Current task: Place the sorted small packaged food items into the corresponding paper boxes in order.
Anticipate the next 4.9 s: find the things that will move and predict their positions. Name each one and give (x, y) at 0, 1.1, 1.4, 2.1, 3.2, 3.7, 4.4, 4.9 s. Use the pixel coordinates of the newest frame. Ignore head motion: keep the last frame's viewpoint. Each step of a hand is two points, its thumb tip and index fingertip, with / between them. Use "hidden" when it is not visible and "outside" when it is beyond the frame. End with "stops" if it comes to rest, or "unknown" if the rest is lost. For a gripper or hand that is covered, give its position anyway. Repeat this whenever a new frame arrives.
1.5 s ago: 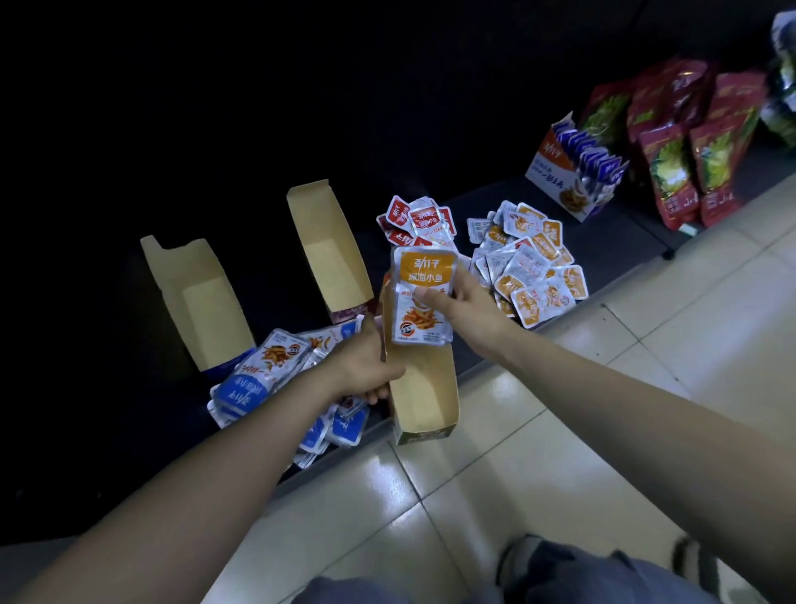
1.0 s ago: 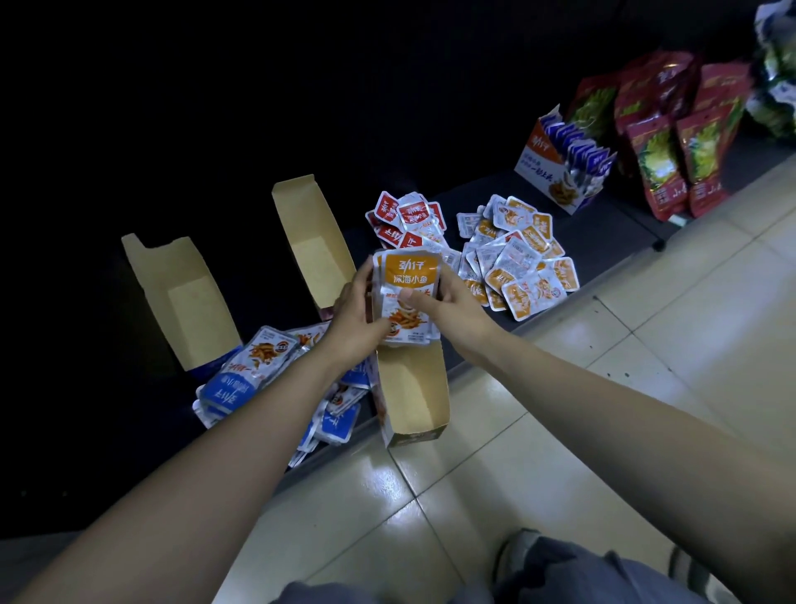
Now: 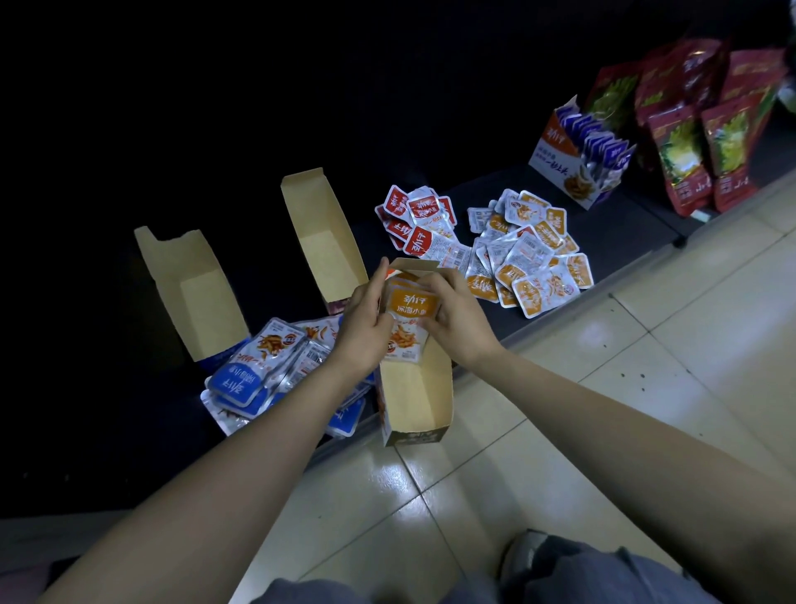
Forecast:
open cardboard display box with dark front: (415, 361) (424, 355) (426, 342) stops
stack of orange snack packets: (407, 320) (407, 304) stops
stack of orange snack packets: (545, 291) (545, 291) (545, 291) (533, 281) (531, 274) (516, 241) (509, 243) (544, 225)
left hand: (387, 307)/(380, 254) (398, 299)/(390, 256) (399, 297)/(375, 257) (514, 275)/(508, 261) (508, 252)/(521, 242) (503, 232)/(508, 238) (469, 242)/(473, 232) (519, 202)/(545, 214)
right hand: (419, 315)/(415, 280) (410, 299)/(428, 263) (418, 301)/(438, 258) (534, 286)/(543, 258) (540, 271)/(554, 270) (531, 245)/(539, 244) (534, 241)/(522, 241) (539, 221)/(527, 230)

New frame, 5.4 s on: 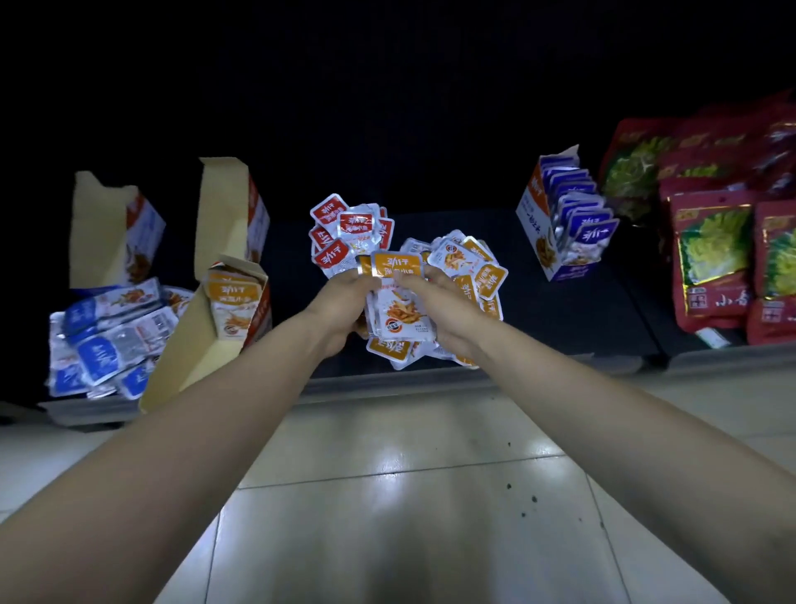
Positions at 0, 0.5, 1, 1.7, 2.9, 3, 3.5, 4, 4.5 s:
open cardboard display box with dark front: (211, 339) (211, 339) (211, 339) (225, 383) (223, 370) stops
stack of orange snack packets: (398, 296) (392, 286) (346, 309) (211, 320) (233, 342) stops
stack of orange snack packets: hidden hidden hidden hidden hidden hidden hidden (427, 323) (446, 321)
left hand: (380, 282)/(392, 283) (355, 291)/(363, 283) (271, 286)/(288, 290) (205, 349)/(191, 345) (180, 310)/(172, 293) (184, 293)/(187, 271) (400, 311)/(400, 292) (403, 345)/(401, 301) (417, 318)/(414, 298)
right hand: (394, 278)/(399, 273) (398, 269)/(404, 267) (346, 299)/(349, 288) (210, 306)/(232, 285) (254, 313)/(274, 293) (277, 304)/(287, 292) (451, 309)/(454, 308) (429, 326)/(447, 322) (466, 311)/(473, 300)

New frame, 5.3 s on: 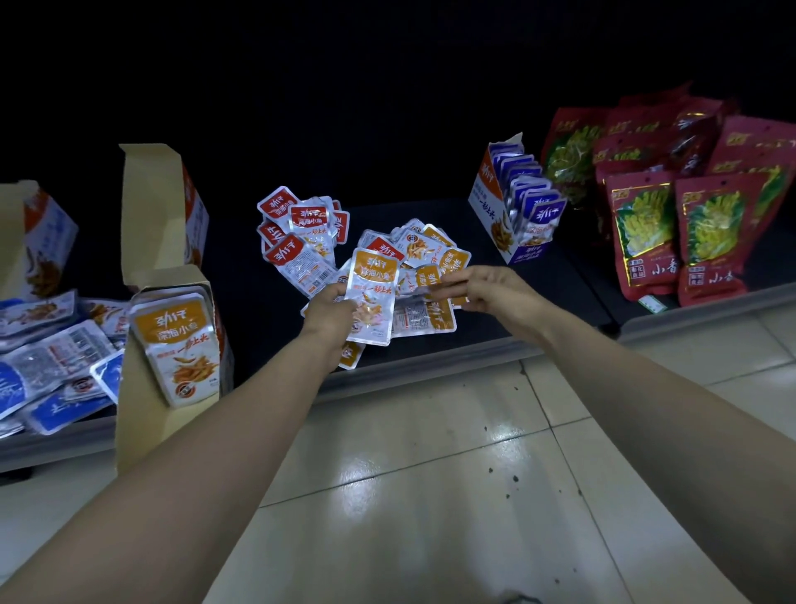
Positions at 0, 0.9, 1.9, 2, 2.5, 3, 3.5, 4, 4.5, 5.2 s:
open cardboard display box with dark front: (172, 380) (172, 380) (177, 397) (178, 396) (174, 377) stops
stack of orange snack packets: (372, 296) (370, 295) (180, 353) stops
stack of orange snack packets: hidden hidden (412, 305) (412, 305) (412, 305) (412, 305) (414, 295) (414, 293) (395, 307) (383, 300)
left hand: (352, 302)/(360, 292) (349, 297)/(363, 291) (130, 355)/(121, 335) (128, 353)/(120, 333) (289, 282)/(295, 266) (371, 331)/(353, 287) (385, 332)/(359, 276) (392, 303)/(402, 283) (382, 303)/(391, 294) (360, 317)/(350, 271)
right hand: (458, 286)/(440, 286) (369, 290)/(372, 272) (187, 342)/(185, 283) (187, 347)/(184, 283) (335, 296)/(330, 277) (402, 324)/(422, 266) (429, 291)/(430, 279) (433, 273)/(437, 262) (425, 296)/(428, 285) (440, 304)/(434, 297)

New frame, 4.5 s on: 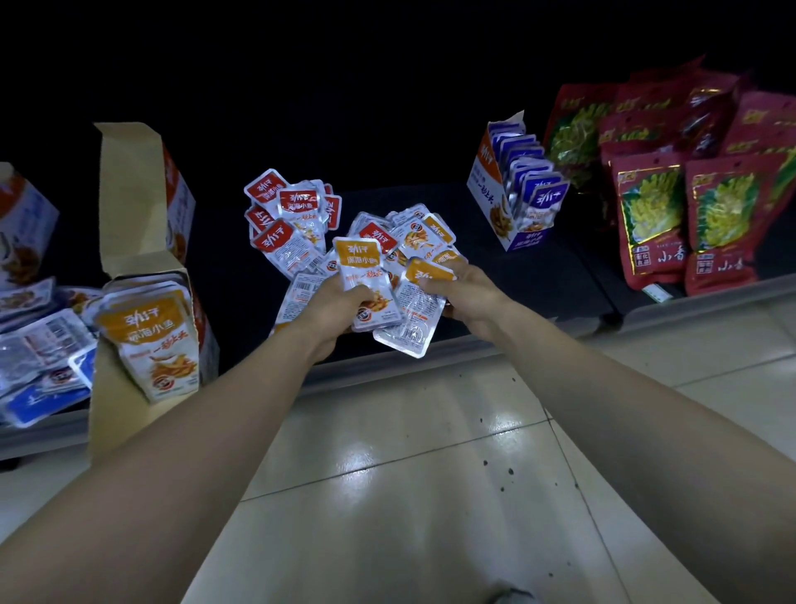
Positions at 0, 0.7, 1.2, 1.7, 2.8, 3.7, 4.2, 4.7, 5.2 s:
open cardboard display box with dark front: (149, 367) (149, 367) (149, 367) (149, 367) (165, 388) (149, 390) (147, 372) stops
stack of orange snack packets: (386, 296) (373, 289) (374, 268) (390, 331) (148, 321) (153, 373) (152, 367) stops
stack of orange snack packets: hidden hidden hidden hidden (409, 289) (409, 289) (409, 289) (409, 289) (418, 303)
left hand: (372, 292)/(381, 282) (350, 306)/(339, 259) (348, 274)/(358, 252) (389, 309)/(386, 308) (110, 367)/(99, 338) (91, 338)/(72, 319) (317, 285)/(313, 264) (345, 305)/(318, 275) (345, 311)/(319, 277)
right hand: (418, 285)/(421, 273) (432, 293)/(427, 286) (413, 282)/(417, 289) (409, 310)/(419, 292) (138, 305)/(155, 269) (150, 350)/(194, 271) (359, 284)/(353, 269) (392, 289)/(414, 261) (404, 298)/(426, 255)

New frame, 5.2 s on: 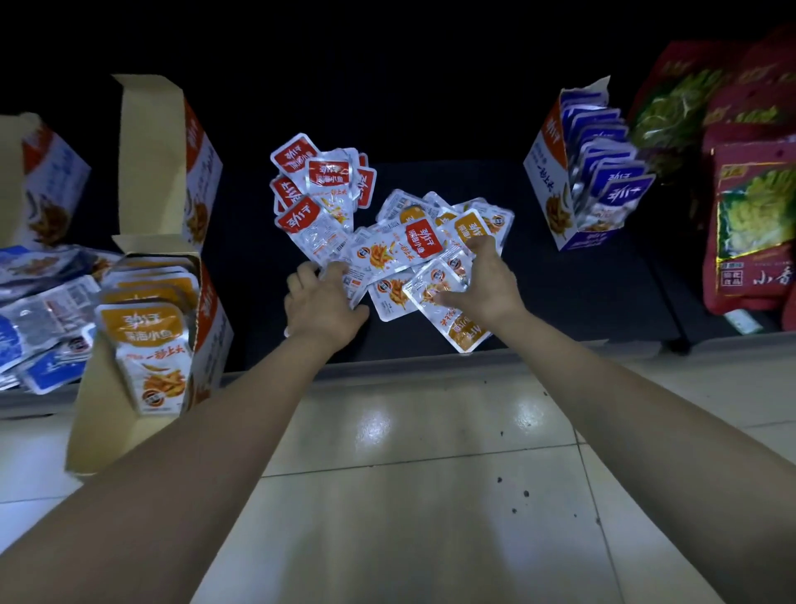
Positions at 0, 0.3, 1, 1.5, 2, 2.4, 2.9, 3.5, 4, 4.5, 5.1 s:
stack of orange snack packets: (446, 305) (451, 299) (390, 305) (345, 285) (367, 291) (366, 276) (357, 280) (299, 285) (307, 291) (343, 298) (329, 301)
red and white snack packet: (397, 249) (397, 249) (397, 249) (411, 279) (410, 313) (395, 289) (402, 297) (393, 241) (363, 197) stops
left hand: (365, 305)/(342, 264) (382, 279)/(374, 237) (395, 298)/(380, 293) (342, 270)/(339, 277) (367, 283)/(362, 278) (376, 285)/(382, 274) (349, 267)/(360, 266) (275, 269)/(286, 278) (284, 272)/(293, 283) (322, 275)/(335, 284) (311, 285)/(323, 295)
right hand: (432, 297)/(463, 249) (432, 283)/(438, 281) (405, 310)/(392, 281) (421, 299)/(421, 250) (433, 327)/(399, 276) (426, 266)/(445, 227) (409, 287)/(412, 261) (404, 242)/(410, 238) (379, 292)/(381, 247) (440, 314)/(427, 275) (426, 272)/(436, 267)

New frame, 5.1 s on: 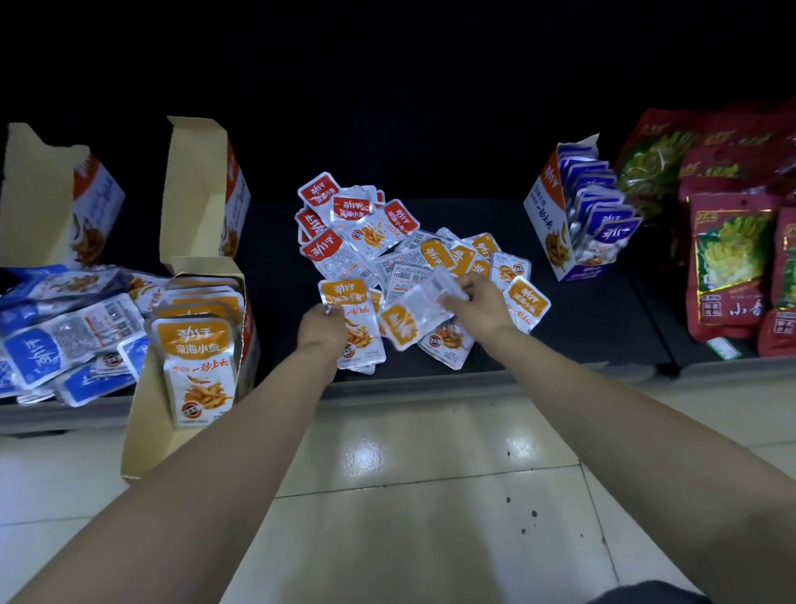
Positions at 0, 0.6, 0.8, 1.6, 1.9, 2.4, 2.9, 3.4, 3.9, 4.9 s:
stack of orange snack packets: (353, 323) (395, 325) (401, 313) (228, 291) (201, 340) (200, 385) stops
orange and white snack packet: (516, 310) (516, 310) (516, 310) (516, 310) (516, 310) (516, 310) (516, 310) (517, 312) (488, 308) (496, 312)
orange and white snack packet: (450, 340) (450, 340) (450, 340) (450, 340) (450, 340) (450, 340) (450, 340) (450, 340) (450, 340) (453, 321)
left hand: (335, 307)/(348, 316) (370, 303)/(384, 310) (391, 292)/(393, 293) (157, 317)/(155, 296) (156, 379)/(157, 335) (163, 379)/(155, 324) (139, 361)/(107, 315) (399, 320)/(398, 288) (435, 357)/(439, 326) (458, 340)/(427, 283)
right hand: (442, 297)/(452, 293) (423, 329)/(417, 322) (414, 323)/(425, 298) (228, 284)/(240, 273) (200, 320)/(216, 319) (204, 380)/(243, 300) (210, 370)/(267, 289) (476, 317)/(490, 296) (484, 332)/(534, 283) (516, 310)/(502, 272)

